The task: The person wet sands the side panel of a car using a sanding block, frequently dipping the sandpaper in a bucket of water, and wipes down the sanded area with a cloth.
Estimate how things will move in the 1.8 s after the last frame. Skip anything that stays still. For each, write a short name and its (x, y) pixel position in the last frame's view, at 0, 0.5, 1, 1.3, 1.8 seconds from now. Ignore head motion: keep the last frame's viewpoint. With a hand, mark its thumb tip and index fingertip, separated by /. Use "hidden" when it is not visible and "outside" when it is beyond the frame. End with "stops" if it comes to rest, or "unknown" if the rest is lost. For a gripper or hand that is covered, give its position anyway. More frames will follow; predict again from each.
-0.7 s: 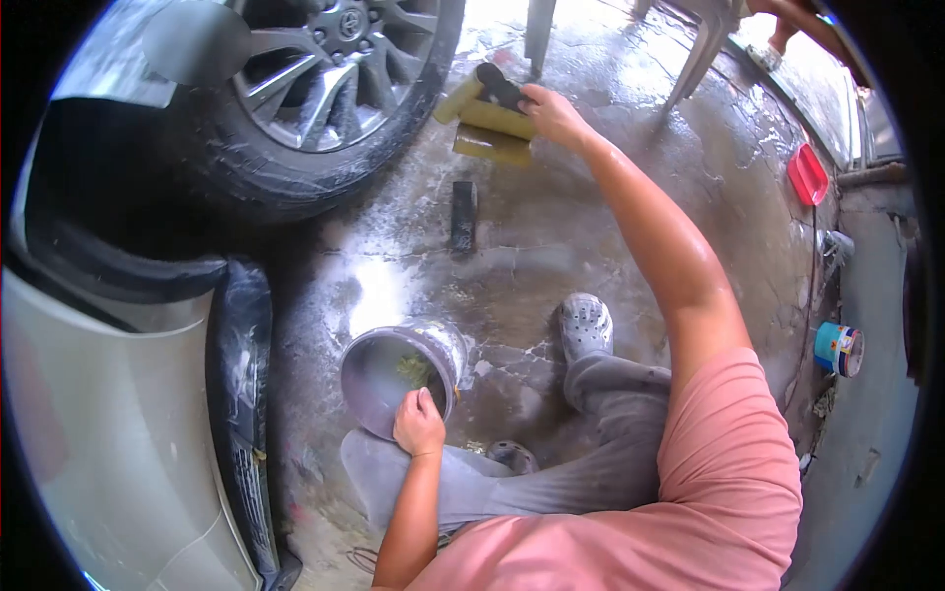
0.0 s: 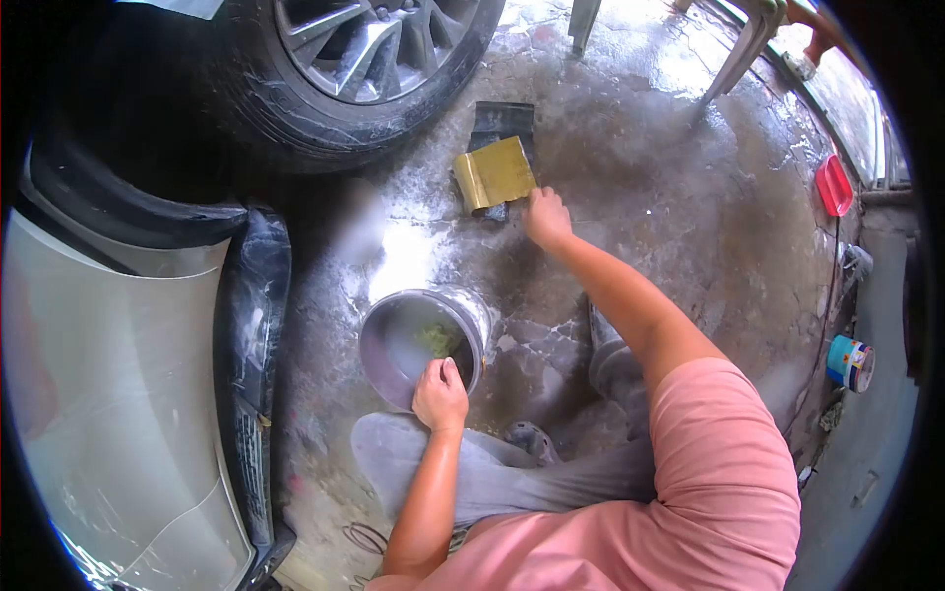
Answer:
yellow-backed sandpaper sheet: (503, 170) (493, 168) (468, 120) (555, 92) (543, 153)
right hand: (529, 210)/(534, 194) (507, 176)/(511, 171) (503, 113)/(497, 100) (572, 111)/(569, 98) (396, 229)/(383, 215)

